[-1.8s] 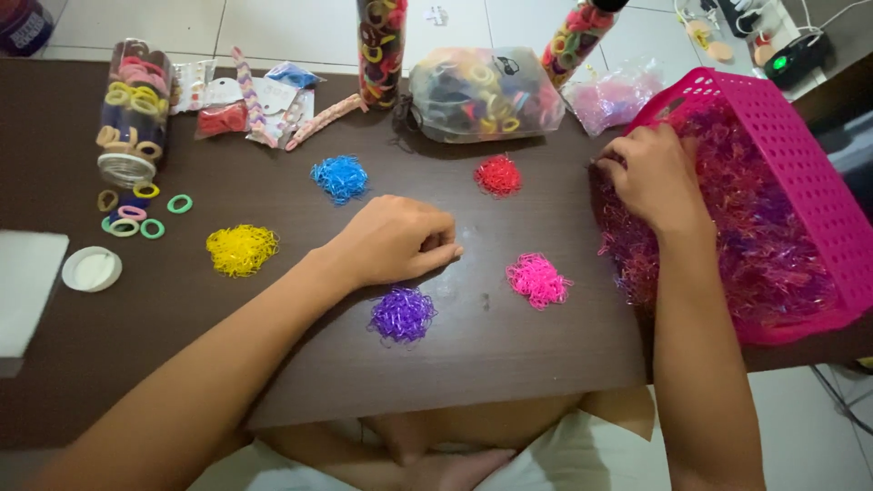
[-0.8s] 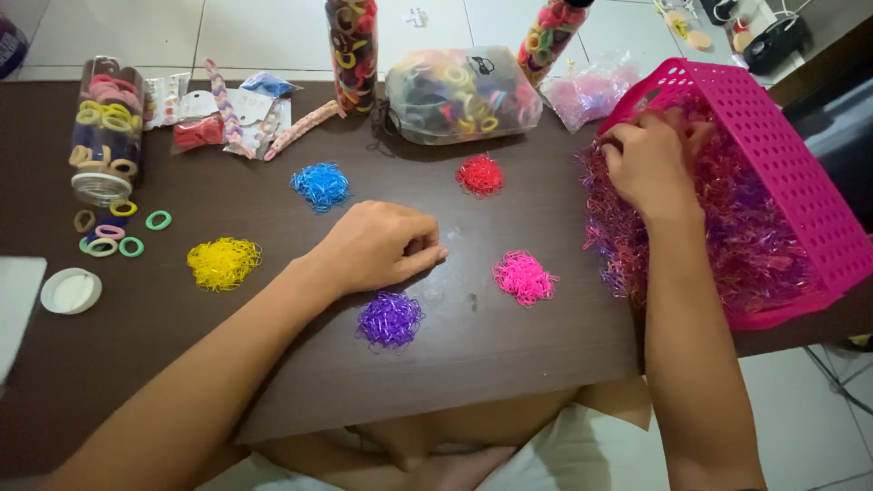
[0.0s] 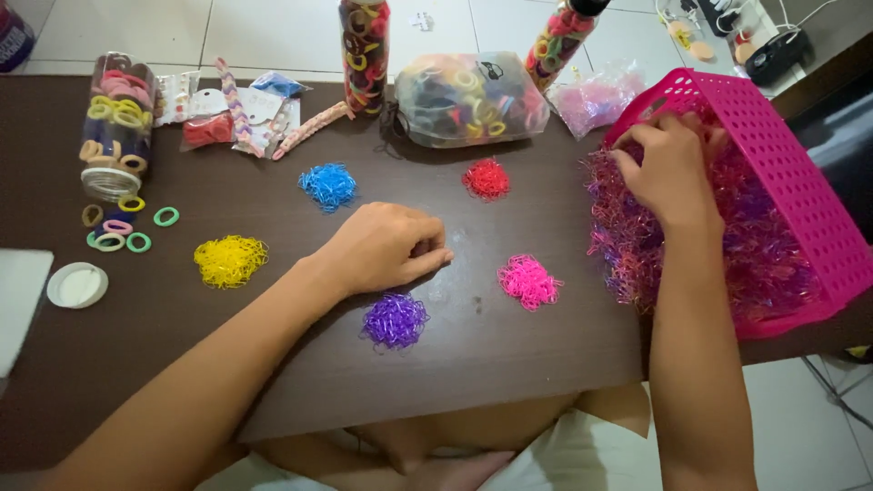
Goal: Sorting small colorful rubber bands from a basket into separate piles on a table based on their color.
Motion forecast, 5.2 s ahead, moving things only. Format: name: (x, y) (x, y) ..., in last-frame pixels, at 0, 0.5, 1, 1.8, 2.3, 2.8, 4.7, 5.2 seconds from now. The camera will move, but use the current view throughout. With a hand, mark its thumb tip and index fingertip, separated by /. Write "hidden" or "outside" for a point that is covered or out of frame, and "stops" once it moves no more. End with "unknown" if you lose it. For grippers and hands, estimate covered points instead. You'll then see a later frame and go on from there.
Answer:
small blue rubber band: hidden hidden (562, 164) (460, 228) (355, 160) (320, 165) hidden hidden
left hand: (441, 256)/(428, 252) (442, 256)/(429, 253) (440, 253)/(431, 255) (450, 231)/(448, 227) (346, 157)/(335, 164) (300, 176)/(309, 172) (357, 184)/(340, 162) (365, 216)/(352, 165)
right hand: (618, 155)/(622, 145) (611, 154)/(608, 151) (569, 174)/(567, 163) (475, 228)/(467, 215) (561, 160)/(565, 150) (622, 171)/(628, 168) unknown

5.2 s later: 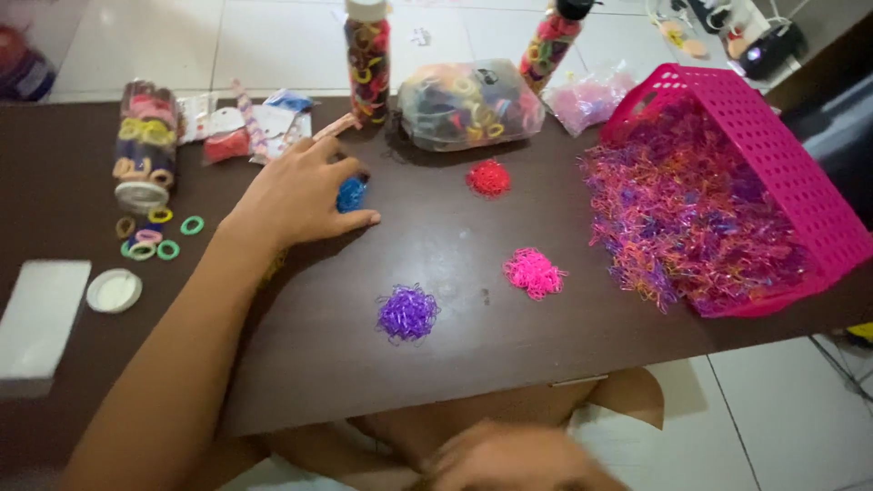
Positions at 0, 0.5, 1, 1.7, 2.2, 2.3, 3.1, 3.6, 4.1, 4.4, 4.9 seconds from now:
small red rubber band: hidden hidden hidden hidden hidden hidden (567, 157) (506, 158) hidden hidden hidden
left hand: (374, 217)/(361, 170) (375, 202)/(359, 168) (371, 193)/(354, 179) (373, 190)/(350, 182) (370, 193)/(348, 183) (370, 193)/(348, 183) (369, 192)/(348, 181) stops

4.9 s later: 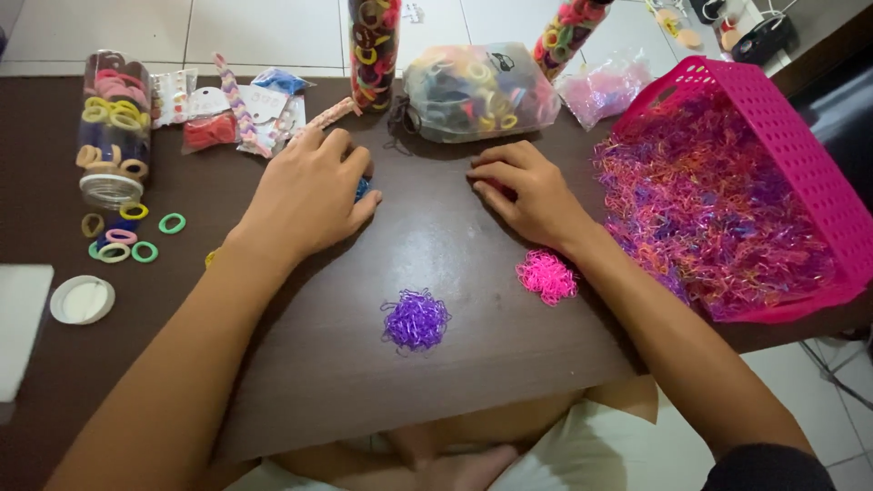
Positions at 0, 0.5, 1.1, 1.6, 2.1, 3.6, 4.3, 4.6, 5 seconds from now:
small pink rubber band: hidden hidden hidden hidden (589, 164) (557, 217) hidden hidden hidden
right hand: (475, 186)/(472, 173) (515, 196)/(510, 145) (481, 183)/(479, 165) (609, 170)/(615, 162) (596, 170)/(602, 164) (564, 218)/(564, 214) (553, 292)/(585, 241) (513, 282)/(553, 232) (519, 273)/(524, 244)

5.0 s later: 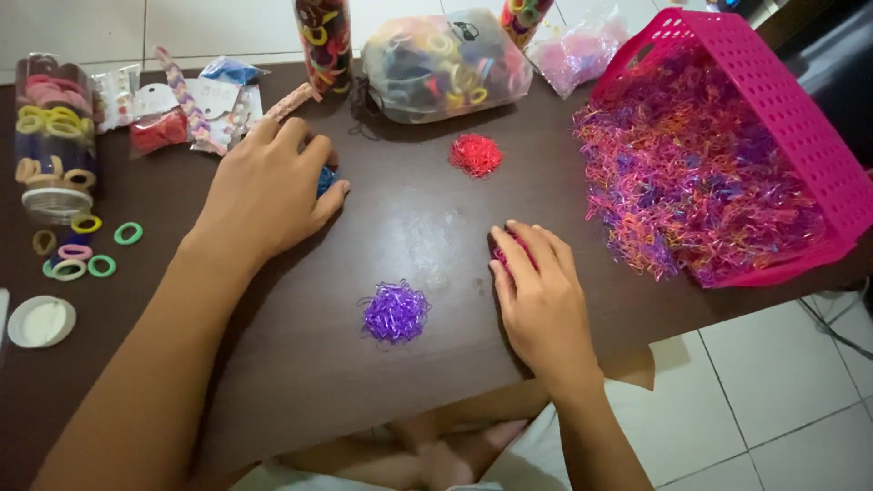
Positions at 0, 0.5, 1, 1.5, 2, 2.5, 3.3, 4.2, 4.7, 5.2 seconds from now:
small purple rubber band: hidden hidden hidden (565, 126) (494, 216) (417, 291) hidden hidden hidden hidden
left hand: (350, 180)/(325, 162) (419, 264)/(418, 252) (423, 308)/(431, 284) (418, 303)/(429, 276) (418, 269)/(429, 262) (396, 210)/(427, 226) (397, 211)/(426, 230) (399, 218)/(424, 234) (401, 218)/(425, 230) (404, 222)/(426, 231)
right hand: (490, 259)/(493, 227) (544, 269)/(553, 240) (616, 165)/(609, 151) (573, 137)/(578, 122) (510, 213)/(502, 207) (428, 316)/(430, 276) (433, 306)/(429, 272) (608, 154)/(605, 143) (611, 192)/(608, 173) (616, 180)/(610, 170)

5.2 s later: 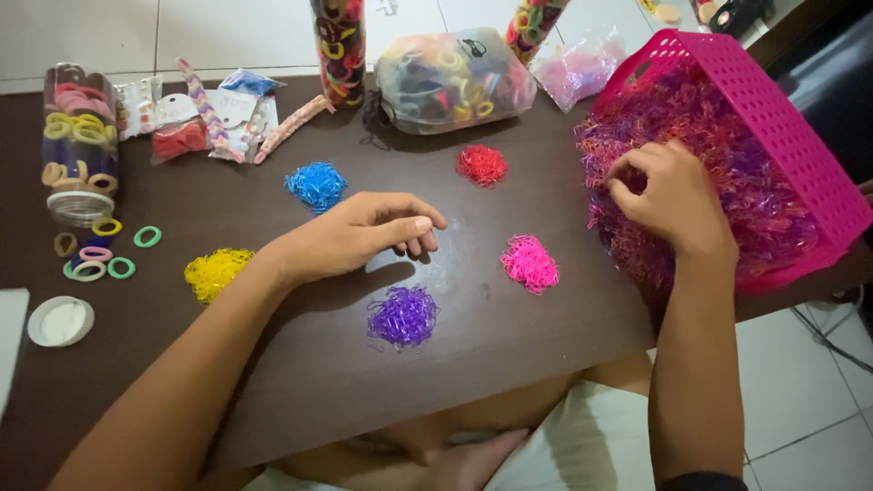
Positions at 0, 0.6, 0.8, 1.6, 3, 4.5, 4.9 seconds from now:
small yellow rubber band: hidden hidden hidden (561, 173) (245, 218) hidden hidden
left hand: (422, 223)/(441, 232) (423, 225)/(444, 223) (425, 226)/(444, 224) (426, 236)/(443, 230) (229, 224)/(224, 216) (454, 245)/(448, 227) (465, 256)/(453, 249)
right hand: (622, 185)/(617, 176) (585, 179)/(588, 170) (587, 178)/(592, 164) (569, 176)/(573, 171) (628, 136)/(620, 129) (479, 226)/(479, 228) (477, 240)/(472, 246)

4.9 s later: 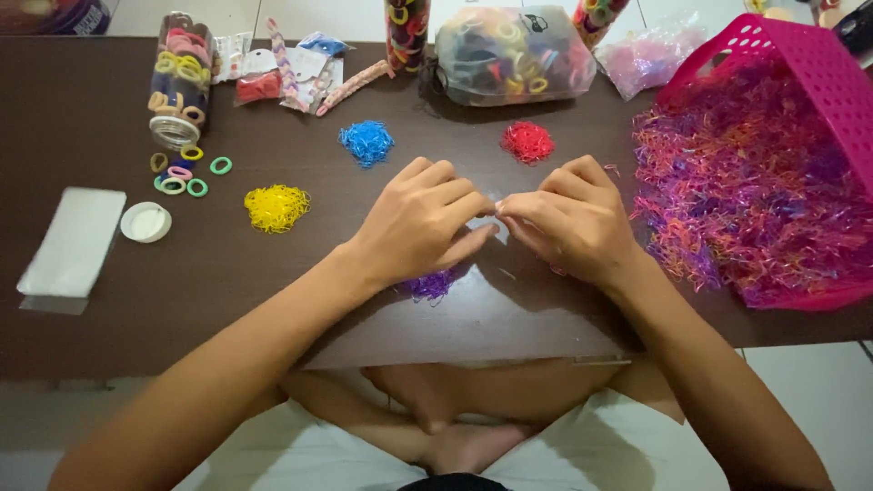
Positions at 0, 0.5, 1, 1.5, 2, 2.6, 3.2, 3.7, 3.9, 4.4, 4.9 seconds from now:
small blue rubber band: (494, 211) (360, 112) hidden hidden hidden hidden hidden hidden hidden hidden hidden
small red rubber band: (611, 169) (611, 169) (611, 169) (610, 171) (617, 164) (594, 172) (571, 181) (587, 175) (583, 177) (544, 128) hidden
left hand: (494, 221)/(483, 214) (349, 111)/(348, 109) (393, 142)/(383, 100) (400, 163)/(396, 132) (418, 152)/(393, 124) stops
right hand: (507, 206)/(501, 211) (569, 162)/(564, 151) (695, 114)/(681, 104) (620, 173)/(628, 161) (626, 167)/(627, 155) (647, 163)/(645, 148) (584, 178)/(586, 168) (597, 182)/(600, 168) (588, 182)/(593, 173) (551, 135)/(550, 127) (638, 135)/(621, 128)

